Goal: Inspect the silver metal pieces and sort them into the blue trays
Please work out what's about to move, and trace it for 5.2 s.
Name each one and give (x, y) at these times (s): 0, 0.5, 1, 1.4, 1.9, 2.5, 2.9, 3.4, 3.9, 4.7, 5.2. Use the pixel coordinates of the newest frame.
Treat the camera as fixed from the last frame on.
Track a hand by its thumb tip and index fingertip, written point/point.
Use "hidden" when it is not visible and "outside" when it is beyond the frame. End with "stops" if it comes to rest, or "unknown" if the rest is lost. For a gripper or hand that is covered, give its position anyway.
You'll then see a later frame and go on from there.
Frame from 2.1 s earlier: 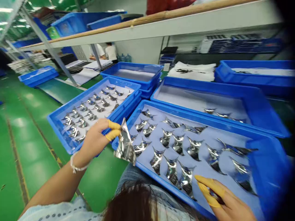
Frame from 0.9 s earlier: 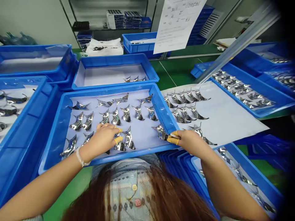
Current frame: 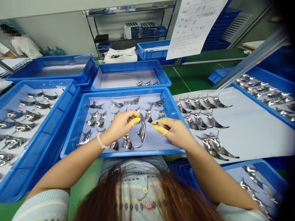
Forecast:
curved silver metal piece: (142, 129) (143, 133) (146, 139) (134, 136) (136, 134) (140, 137) (152, 128) (158, 138) hidden hidden hidden
curved silver metal piece: (128, 142) (128, 142) (128, 142) (128, 142) (128, 142) (128, 142) (128, 142) (128, 140) (138, 141) (146, 145) (136, 137)
slim metal hand tool with blue dot: (162, 126) (159, 138) (161, 145) (164, 135) (161, 132) (170, 123) (159, 127) (154, 129) (155, 131) (166, 147) (164, 136)
left hand: (140, 120)/(139, 122) (133, 158)/(134, 139) (136, 152)/(133, 148) (129, 142)/(127, 144) (130, 136)/(129, 139) (135, 134)/(132, 140) (129, 135)/(130, 132) (122, 133)/(123, 135) (135, 132)/(135, 132) (134, 154)/(135, 151) (128, 140)/(130, 141)
right hand: (154, 127)/(151, 126) (136, 145)/(134, 144) (137, 148)/(138, 150) (145, 138)/(138, 140) (145, 140)/(144, 147) (151, 127)/(147, 126) (156, 118)/(152, 118) (160, 129)/(159, 131) (140, 140)/(137, 141) (142, 151)/(140, 148) (146, 140)/(141, 145)

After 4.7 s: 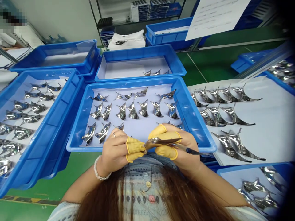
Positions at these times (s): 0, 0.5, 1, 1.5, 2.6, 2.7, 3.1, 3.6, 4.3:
curved silver metal piece: (158, 142) hidden hidden (144, 137) (152, 136) (152, 135) (152, 142) (146, 144) (150, 133)
curved silver metal piece: (120, 128) (120, 128) (120, 128) (120, 128) (120, 128) (120, 128) (120, 128) (120, 128) (120, 135)
slim metal hand tool with blue dot: (187, 150) (185, 135) (187, 136) (165, 122) (182, 133) (185, 134) (199, 135) (192, 152) (145, 125)
left hand: (144, 153)/(144, 149) (138, 138)/(138, 138) (141, 139)/(142, 136) (141, 129)/(144, 131) (145, 149)/(140, 141) (143, 148)/(139, 141) (143, 145)/(139, 144) (140, 142)/(140, 145) (115, 126)/(118, 129)
right hand: (156, 152)/(152, 147) (160, 139)/(153, 145) (162, 144)/(156, 146) (154, 127)/(157, 136) (153, 140)/(150, 141) unknown

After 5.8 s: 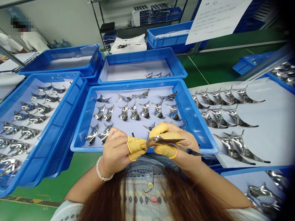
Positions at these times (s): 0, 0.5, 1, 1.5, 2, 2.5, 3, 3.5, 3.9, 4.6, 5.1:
curved silver metal piece: (158, 141) (154, 144) (147, 140) (147, 150) (142, 145) (139, 137) (150, 121) (149, 130) (138, 125) (138, 134) (136, 134)
curved silver metal piece: (106, 133) (106, 133) (106, 133) (106, 133) (106, 133) (106, 133) (106, 133) (106, 133) (106, 133) (105, 135) (112, 130)
slim metal hand tool with blue dot: (188, 150) (196, 156) (176, 142) (174, 140) (171, 138) (170, 137) (175, 119) (163, 120) (164, 132) (134, 124) (140, 119)
left hand: (146, 149)/(142, 145) (144, 151)/(142, 147) (145, 143)/(146, 143) (145, 148)/(144, 151) (141, 144)/(141, 147) (140, 122)/(138, 131) (132, 125)/(140, 135) (139, 145)/(146, 144) (130, 139)/(133, 137) (107, 128)/(108, 126) (109, 124)/(110, 125)
right hand: (152, 150)/(151, 146) (165, 161)/(156, 145) (175, 154)/(152, 139) (156, 143)/(150, 146) (158, 147)/(153, 153) (151, 146)/(150, 153) (159, 127)/(160, 136) (153, 129)/(154, 135) (147, 137)/(150, 143) (139, 124)/(140, 126) (135, 123)/(135, 124)

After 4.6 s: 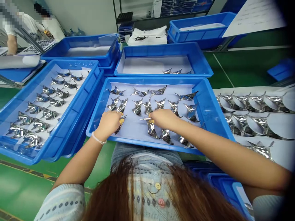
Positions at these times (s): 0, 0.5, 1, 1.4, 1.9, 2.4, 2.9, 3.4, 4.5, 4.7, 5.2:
curved silver metal piece: (118, 125) (127, 121) (166, 127) (177, 134) (170, 132) (160, 127) (168, 123) (164, 125) (147, 126) hidden hidden
slim metal hand tool with blue dot: (147, 119) (156, 114) (187, 132) (204, 145) (208, 146) (201, 130) (192, 115) (190, 121) (170, 123) (134, 115) (138, 109)
left hand: (120, 119)/(121, 117) (123, 115)/(124, 117) (154, 136)/(155, 121) (161, 150)/(162, 144) (158, 147)/(156, 142) (154, 127)/(154, 124) (151, 129)/(150, 141) (153, 130)/(150, 137) (131, 125)/(135, 129) (109, 118)/(111, 117) (102, 114)/(105, 115)
right hand: (154, 119)/(153, 121) (151, 117)/(150, 119) (166, 136)/(162, 138) (177, 141)/(172, 145) (175, 142)/(169, 143) (177, 135)/(164, 141) (172, 123)/(173, 132) (172, 125)/(169, 133) (148, 114)/(141, 113) (140, 114)/(139, 115) (138, 113)/(139, 115)

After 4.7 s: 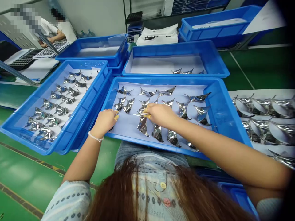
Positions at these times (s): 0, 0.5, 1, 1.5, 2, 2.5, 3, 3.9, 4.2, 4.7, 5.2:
curved silver metal piece: (113, 121) (113, 119) (162, 129) (179, 134) (171, 131) (168, 126) (171, 122) (127, 123) (130, 122) (131, 122) (134, 121)
curved silver metal piece: (202, 115) (202, 115) (202, 115) (202, 115) (202, 115) (202, 115) (202, 115) (202, 115) (202, 115) (205, 105) (182, 131)
slim metal hand tool with blue dot: (141, 115) (145, 109) (189, 129) (209, 144) (210, 143) (197, 134) (193, 120) (223, 110) (207, 101) (212, 95) (235, 122)
left hand: (116, 116)/(117, 115) (110, 113)/(112, 114) (154, 125)/(156, 120) (165, 152)/(164, 145) (159, 144)/(157, 143) (157, 130)/(161, 131) (154, 127)/(158, 134) (122, 129)/(121, 132) (127, 130)/(122, 130) (147, 123)/(146, 126) (172, 136)/(167, 140)
right hand: (147, 114)/(146, 115) (145, 112)/(146, 115) (165, 140)/(161, 143) (175, 142)/(174, 146) (180, 139)/(171, 145) (176, 138)/(173, 149) (176, 125)/(174, 135) (207, 111)/(199, 108) (212, 105)/(210, 105) (208, 101)/(203, 101) (197, 124)/(185, 119)

